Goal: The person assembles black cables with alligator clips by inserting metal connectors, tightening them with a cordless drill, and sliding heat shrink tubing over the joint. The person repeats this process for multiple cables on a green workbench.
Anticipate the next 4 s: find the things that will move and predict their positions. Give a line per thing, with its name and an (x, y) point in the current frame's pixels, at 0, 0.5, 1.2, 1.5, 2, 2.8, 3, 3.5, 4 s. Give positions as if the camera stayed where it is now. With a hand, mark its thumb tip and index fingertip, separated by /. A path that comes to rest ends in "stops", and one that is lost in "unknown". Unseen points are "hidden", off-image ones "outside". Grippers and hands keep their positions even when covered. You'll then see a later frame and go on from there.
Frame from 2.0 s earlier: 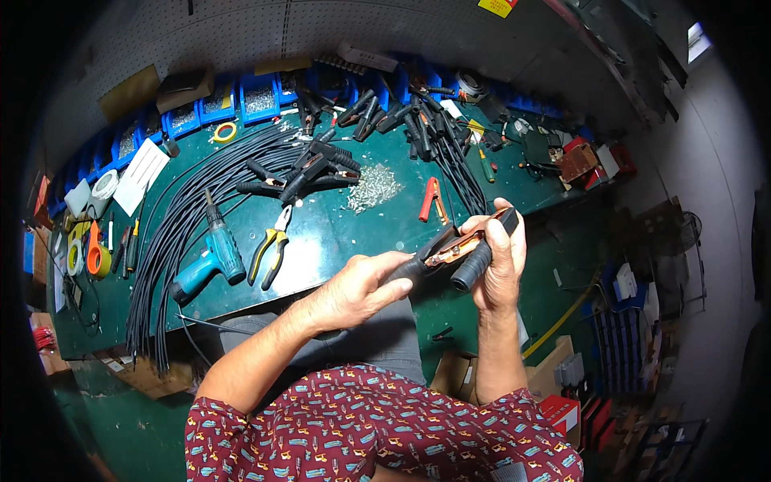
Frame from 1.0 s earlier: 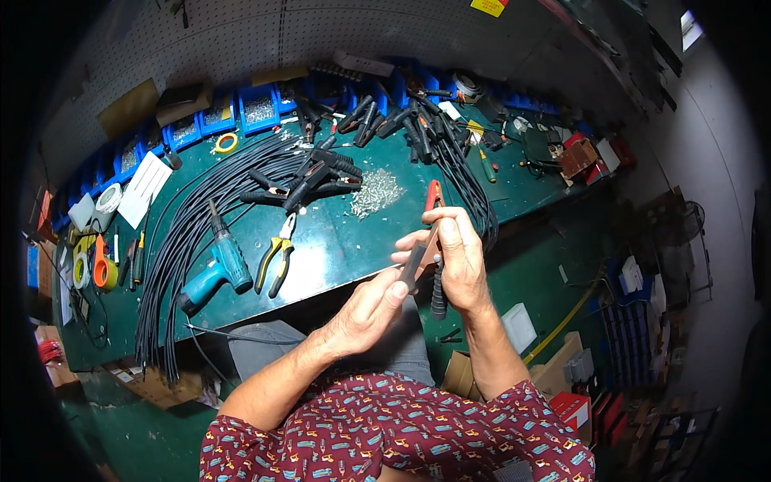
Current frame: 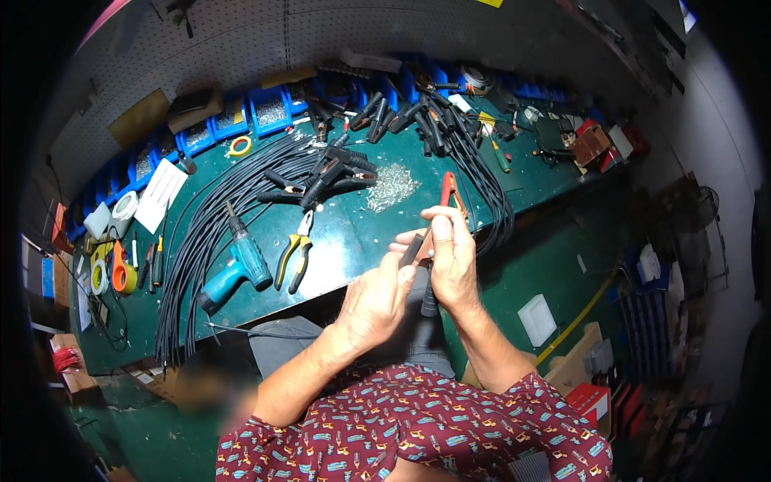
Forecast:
black alligator clamp with copper jaws: (425, 253) (421, 253) (433, 305) (432, 295) (423, 318) (423, 332) (420, 338) (419, 321) (422, 330)
black cable: (255, 334) (248, 334) (262, 330) (260, 329) (260, 329) (260, 326) (261, 325) (269, 325) (279, 328)
left hand: (412, 269)/(410, 255) (405, 260)/(410, 269) (406, 325)/(398, 314) (397, 320)/(391, 289) (398, 331)/(386, 320) (407, 342)/(392, 336) (403, 344)/(383, 325) (401, 337)/(387, 316) (421, 343)/(418, 326)
right hand: (443, 216)/(423, 214) (442, 221)/(422, 214) (429, 245)/(425, 292) (436, 233)/(428, 277) (416, 306)/(407, 289) (407, 291)/(410, 318) (403, 294)/(407, 318) (431, 248)/(405, 305) (430, 252)/(384, 302)

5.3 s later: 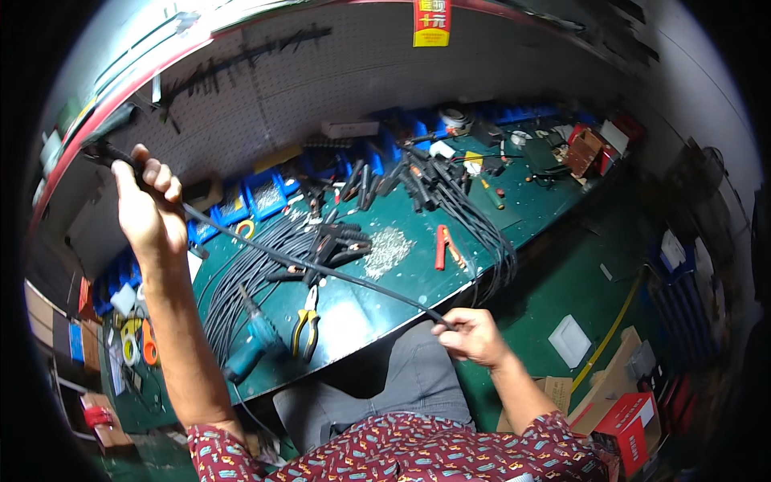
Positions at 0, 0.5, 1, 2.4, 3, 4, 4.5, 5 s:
black alligator clamp with copper jaws: (120, 163) (422, 173) (426, 176) hidden hidden hidden hidden hidden
black cable: (319, 269) (513, 262) (489, 239) hidden hidden hidden hidden hidden
black cable: hidden hidden hidden (293, 333) (292, 369) (225, 399) (237, 407) (243, 411)
black alligator clamp with copper jaws: (288, 271) (288, 271) (288, 271) (288, 271) (288, 271) (309, 329) (326, 326) (319, 304)
black ribbed handle sleeve: hidden hidden hidden hidden hidden hidden (331, 317) (336, 299)
left hand: (123, 163)/(152, 150) (410, 178)/(414, 197) (388, 335)/(387, 332) (275, 376)/(269, 377) (250, 304)/(268, 300) (319, 341)/(307, 321) (332, 336)/(331, 332) (323, 312)/(324, 306)
right hand: (442, 337)/(437, 334) (549, 283)/(549, 283) (511, 251)/(515, 242) (301, 311)/(292, 318) (300, 371)/(298, 377) (311, 318)/(316, 310) (338, 307)/(336, 321) (329, 306)/(330, 309)

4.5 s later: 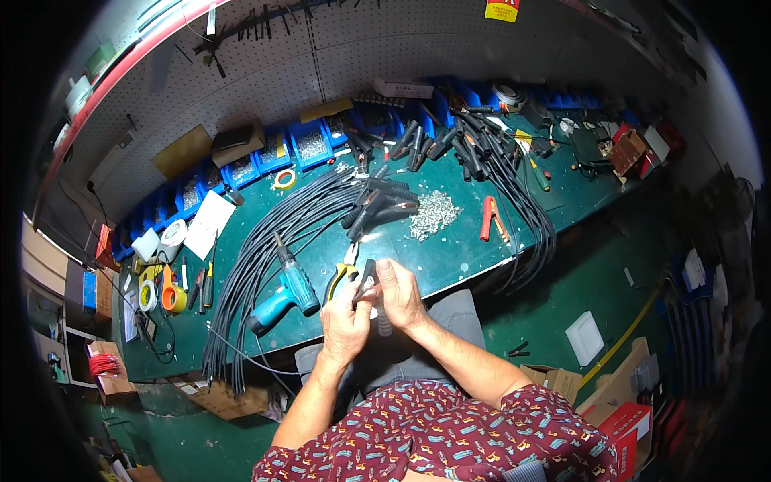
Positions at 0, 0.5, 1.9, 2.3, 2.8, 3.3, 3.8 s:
black cable: (259, 364) (263, 368) (263, 376) (259, 375) (260, 377) stops
black alligator clamp with copper jaws: (364, 282) (358, 258) (344, 250) stops
black ribbed handle sleeve: (371, 272) (376, 255) (411, 231) (419, 234) (404, 256) (393, 273) (370, 304)
left hand: (370, 292)/(368, 288) (362, 267)/(361, 261) (384, 294)/(387, 297) (391, 296)/(384, 300) (390, 291)/(387, 279) (392, 297)/(383, 294) (365, 328)/(354, 318)
right hand: (381, 262)/(375, 277) (370, 261)/(368, 264) (430, 208)/(403, 207) (437, 211)/(411, 209) (425, 230)/(399, 230) (410, 269)/(417, 251) (421, 272)/(421, 267)

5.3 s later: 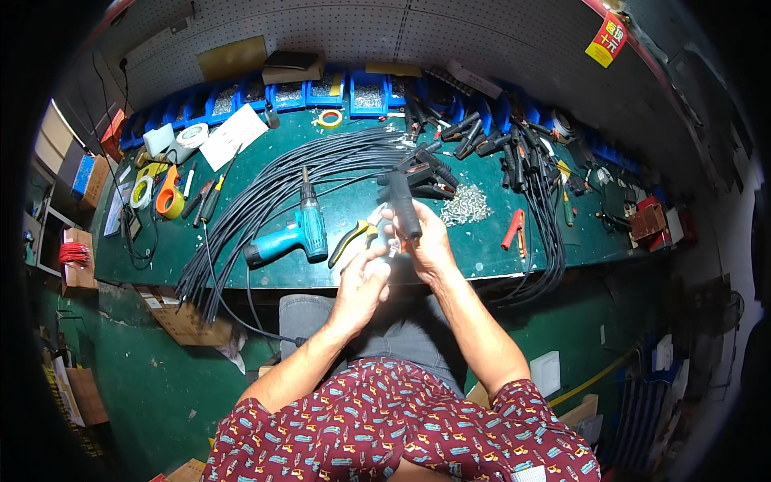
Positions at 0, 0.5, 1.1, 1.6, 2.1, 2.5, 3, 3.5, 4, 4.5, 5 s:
black alligator clamp with copper jaws: (402, 211) (419, 227) (408, 227) (409, 231) (409, 235) (404, 238) (402, 238) (378, 229) (387, 235) (398, 236) (398, 239)
left hand: (387, 268)/(387, 253) (394, 266)/(397, 260) (391, 265)/(396, 260) (391, 272)/(390, 264) (385, 265)/(392, 261) (385, 260)/(396, 257) (388, 263)/(404, 260) (378, 255)/(380, 249) (382, 259)/(387, 265) (390, 262)/(395, 262) (388, 269)/(398, 271)
right hand: (394, 219)/(400, 202) (408, 228)/(407, 220) (428, 217)/(417, 219) (414, 228)/(413, 221) (412, 236)/(408, 217) (404, 236)/(404, 214) (401, 236)/(402, 213) (463, 228)/(466, 223) (427, 237)/(428, 234) (397, 256)/(398, 243) (399, 258)/(398, 247)

